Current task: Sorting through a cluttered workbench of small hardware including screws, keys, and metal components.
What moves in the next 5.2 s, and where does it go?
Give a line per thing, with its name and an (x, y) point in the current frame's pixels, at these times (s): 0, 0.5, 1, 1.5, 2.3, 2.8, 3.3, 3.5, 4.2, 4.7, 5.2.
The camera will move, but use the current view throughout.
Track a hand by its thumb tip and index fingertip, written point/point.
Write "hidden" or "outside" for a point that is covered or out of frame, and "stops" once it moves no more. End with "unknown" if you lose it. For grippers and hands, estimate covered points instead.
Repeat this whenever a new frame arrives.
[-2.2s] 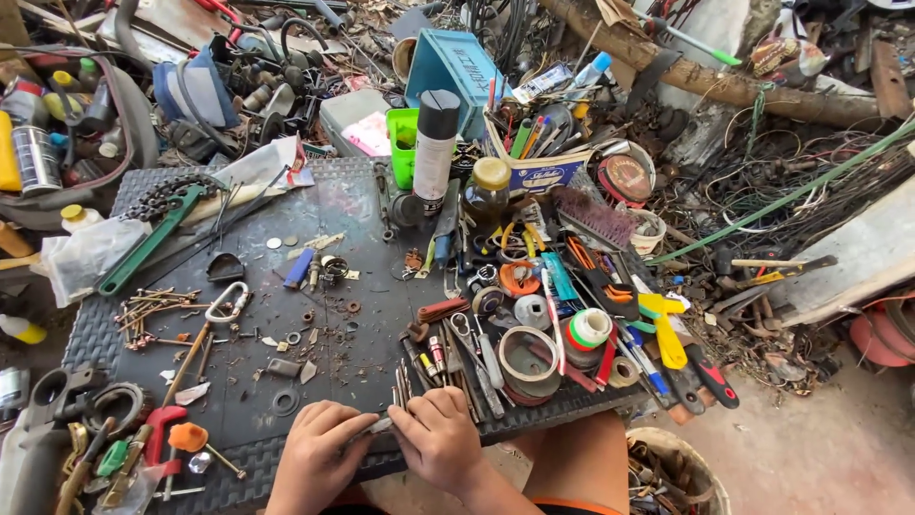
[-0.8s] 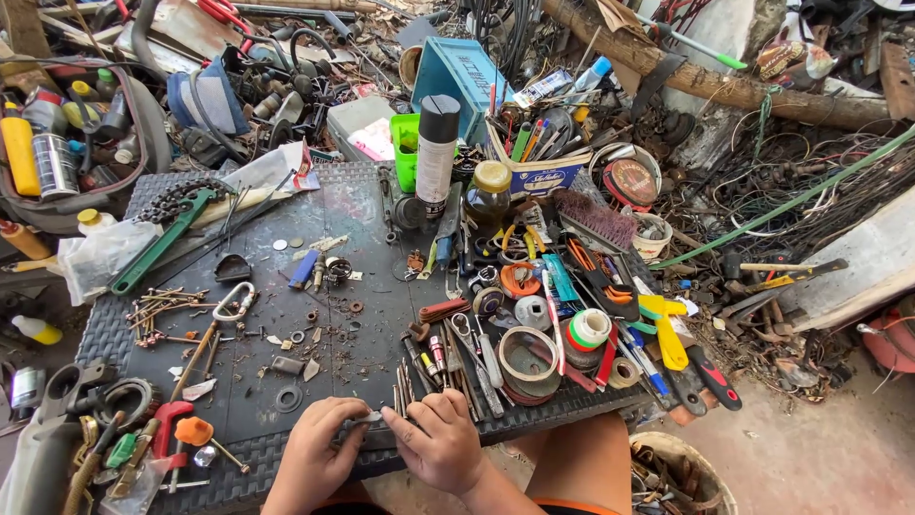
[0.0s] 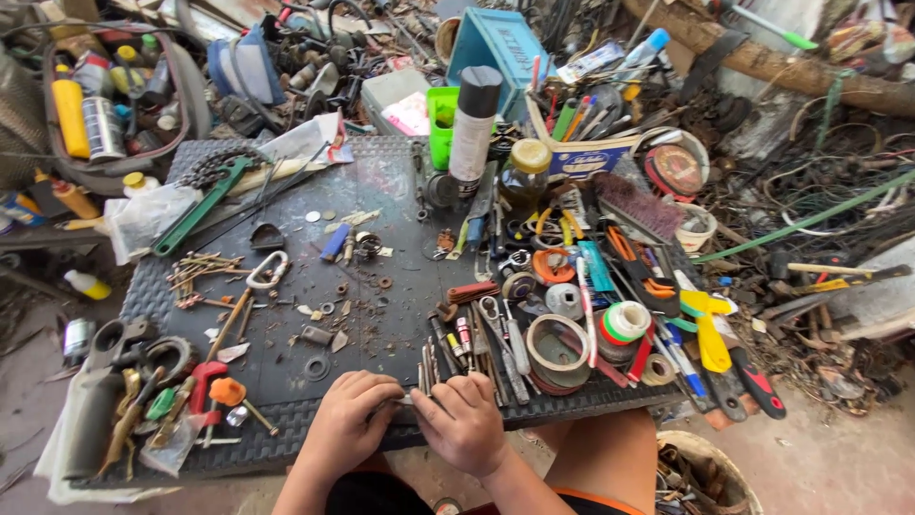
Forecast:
small flat silver metal piece: (405, 399) (399, 402) (403, 399) (414, 388) (493, 380) (817, 482) hidden hidden hidden hidden hidden
left hand: (392, 402)/(399, 397) (397, 409)/(402, 393) (398, 405)/(400, 393) (394, 397)/(391, 377) (387, 385)/(386, 372) (383, 386)/(384, 374) (394, 381)/(392, 370) (388, 379)/(384, 366) (282, 387)/(268, 390) (286, 407)/(270, 395) (275, 418)/(282, 403)
right hand: (417, 407)/(412, 394) (415, 407)/(408, 397) (417, 404)/(415, 397) (427, 396)/(431, 390) (502, 400)/(488, 399) (830, 513)/(820, 505) (659, 484)/(658, 472) (554, 429)/(553, 424) (388, 303)/(387, 298) (398, 280)/(390, 267) (356, 289)/(340, 269)

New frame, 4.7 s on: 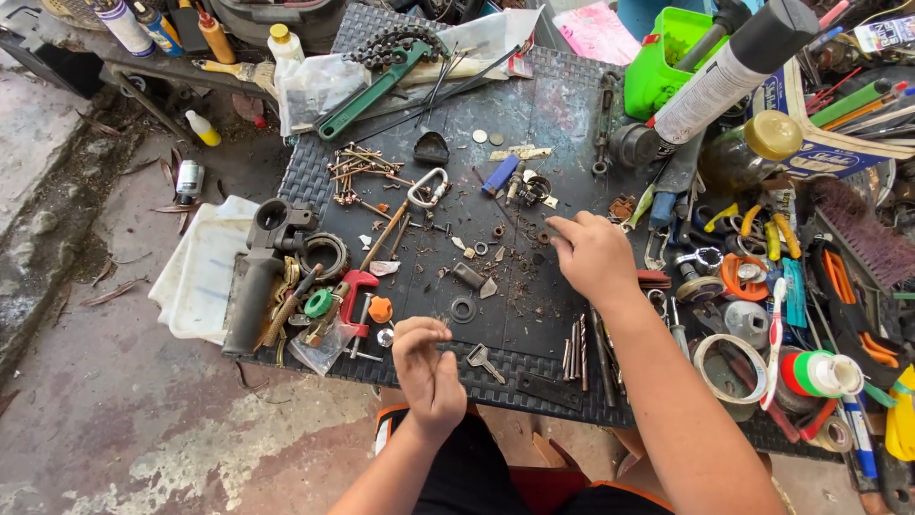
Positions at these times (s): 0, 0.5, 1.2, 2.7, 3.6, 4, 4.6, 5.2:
dark grey seal ring: (462, 309) (462, 309) (459, 306) (558, 409) (335, 337) (350, 305) stops
left hand: (443, 353)/(435, 340) (429, 361)/(443, 350) (460, 334)/(460, 312) (565, 418)/(561, 428) (337, 354)/(337, 356) (390, 348)/(379, 337) (386, 340)/(375, 333) (569, 300)/(572, 294)
right hand: (557, 239)/(550, 221) (518, 238)/(503, 209) (594, 295)/(595, 287) (591, 422)/(584, 397) (555, 396)/(557, 393) (553, 399)/(554, 396) (564, 408)/(564, 402) (654, 412)/(640, 394)

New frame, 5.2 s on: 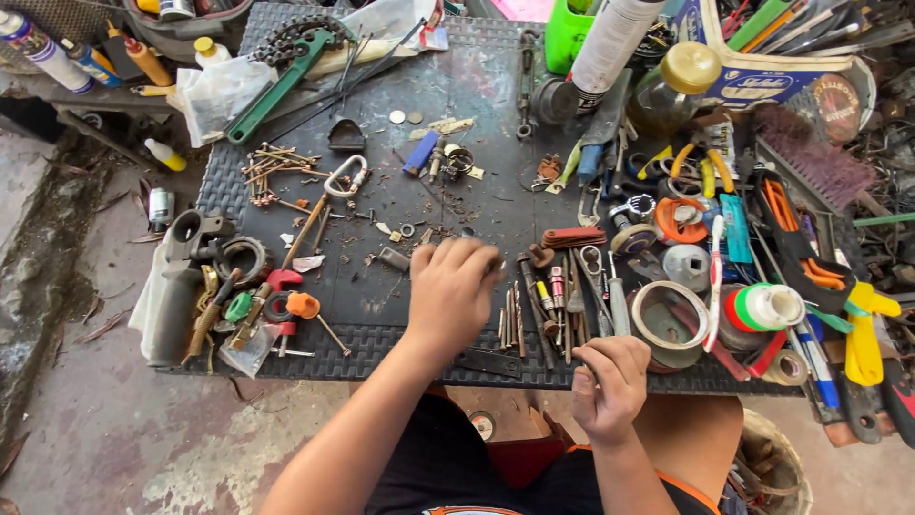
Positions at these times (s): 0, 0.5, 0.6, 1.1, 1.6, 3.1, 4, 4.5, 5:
short grey metal sleeve: (393, 259) (393, 259) (393, 259) (393, 259) (393, 259) (414, 270) (486, 290) (494, 303) (570, 310)
left hand: (494, 270)/(496, 263) (559, 220)/(561, 218) (550, 215)/(557, 206) (376, 294)/(380, 283) (320, 341)/(340, 324) (289, 323)/(301, 305) (300, 321)/(312, 304) stops
right hand: (582, 370)/(575, 353) (580, 369)/(572, 355) (579, 369)/(571, 355) (531, 351)/(535, 351) (419, 351)/(424, 346) (420, 278)/(411, 240) (491, 279)/(473, 262) (502, 311)/(509, 300) (571, 319)/(577, 315)

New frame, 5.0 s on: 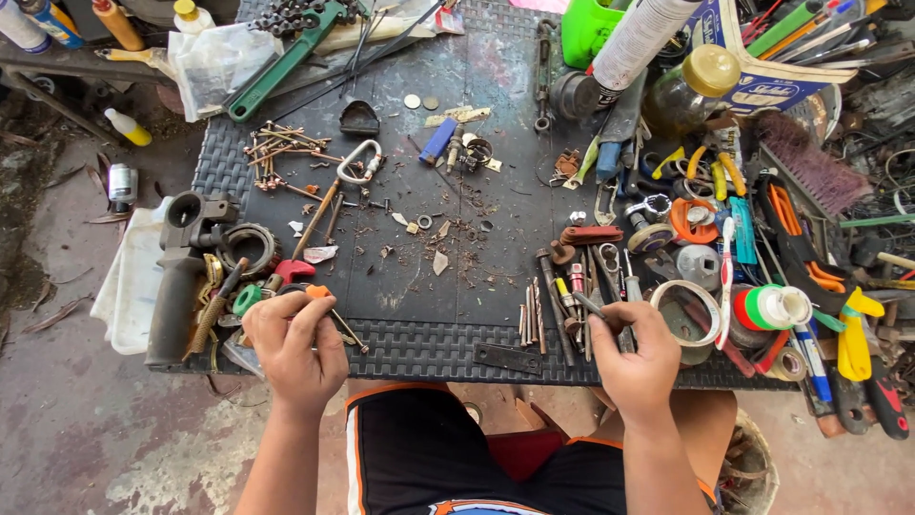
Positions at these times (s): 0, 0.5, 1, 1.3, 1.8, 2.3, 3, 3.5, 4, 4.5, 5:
short grey metal sleeve: (590, 305) (479, 317) (313, 313) (290, 299) (297, 303) stops
left hand: (322, 314)/(334, 298) (254, 347)/(266, 323) (232, 363)/(230, 339) (242, 366)/(238, 338) (261, 355)/(256, 332) (265, 353)/(261, 326) (281, 340)/(278, 314) (358, 310)/(350, 296) (402, 261)/(401, 246) (322, 213)/(328, 215) (323, 192)/(339, 203)
right hand: (594, 313)/(603, 310) (492, 331)/(494, 325) (320, 331)/(321, 332) (282, 321)/(283, 316) (429, 205)/(416, 191) (414, 231)/(397, 227) (509, 245)/(503, 244) (573, 266)/(566, 265) (515, 338)/(500, 330) (546, 353)/(545, 345) (565, 349)/(561, 342)

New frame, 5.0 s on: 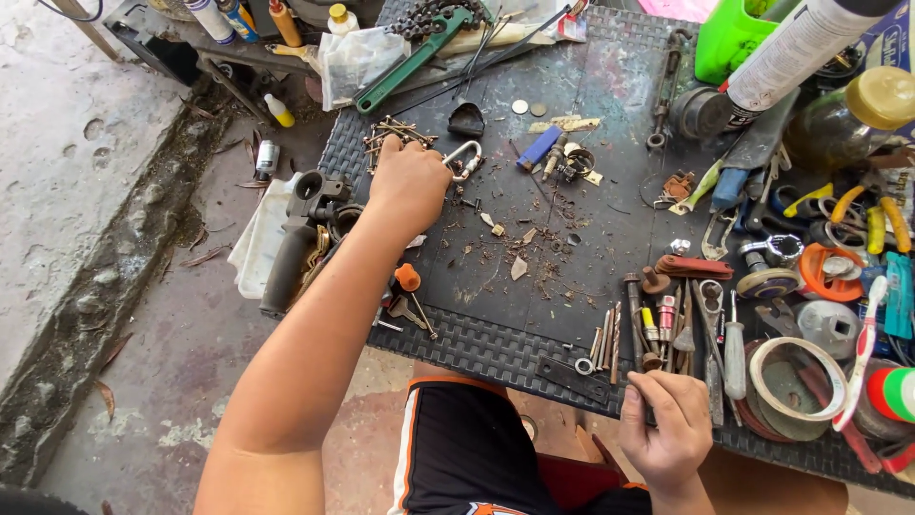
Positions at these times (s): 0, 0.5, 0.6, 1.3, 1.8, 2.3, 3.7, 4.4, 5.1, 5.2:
left hand: (422, 186)/(433, 199) (449, 197)/(463, 202) (452, 200)/(463, 202) (474, 198)/(480, 204) (561, 312)/(566, 315) (582, 355)/(587, 353) (530, 308)/(532, 282) (522, 292)/(505, 315) (535, 305)/(516, 302) (536, 307)/(515, 305)
right hand: (635, 386)/(633, 378) (637, 387)/(636, 378) (638, 386)/(637, 378) (652, 384)/(650, 375) (612, 359)/(612, 345) (584, 257)/(580, 255) (557, 290)/(550, 282) (594, 333)/(596, 343) (541, 110)/(541, 96) (544, 111)/(545, 103)

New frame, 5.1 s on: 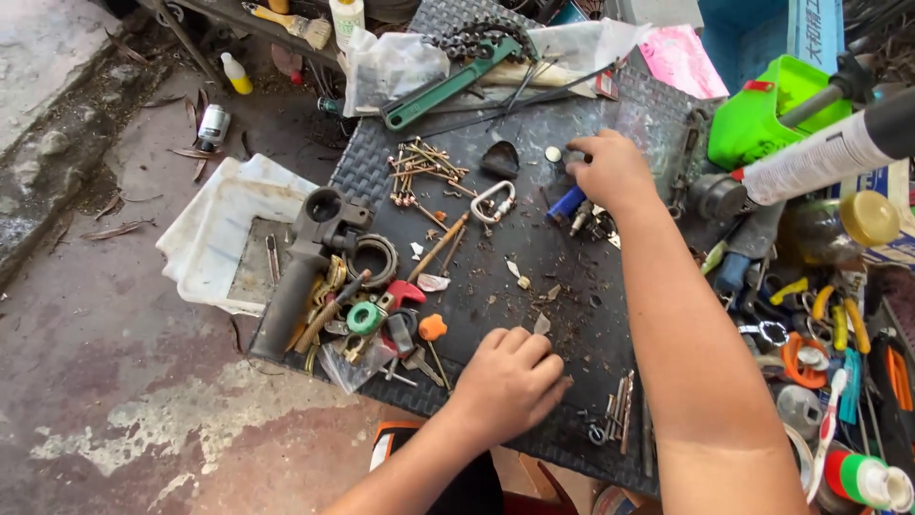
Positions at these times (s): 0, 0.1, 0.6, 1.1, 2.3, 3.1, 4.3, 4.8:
metal hose clamp: (605, 226) (605, 226) (605, 226) (605, 226) (610, 226) (621, 361) (575, 426) (569, 414)
left hand: (568, 379)/(547, 372) (568, 381)/(546, 375) (570, 376)/(551, 371) (564, 379)/(554, 366) (564, 377)/(552, 373) (578, 399)/(572, 378) (575, 447)/(562, 419) (572, 437)/(564, 413)
right hand: (572, 163)/(570, 147) (572, 164)/(572, 154) (551, 166)/(566, 153) (826, 313)/(823, 311) (591, 244)/(628, 191) (615, 402)/(619, 344) (602, 436)/(591, 416) (605, 422)/(581, 424)

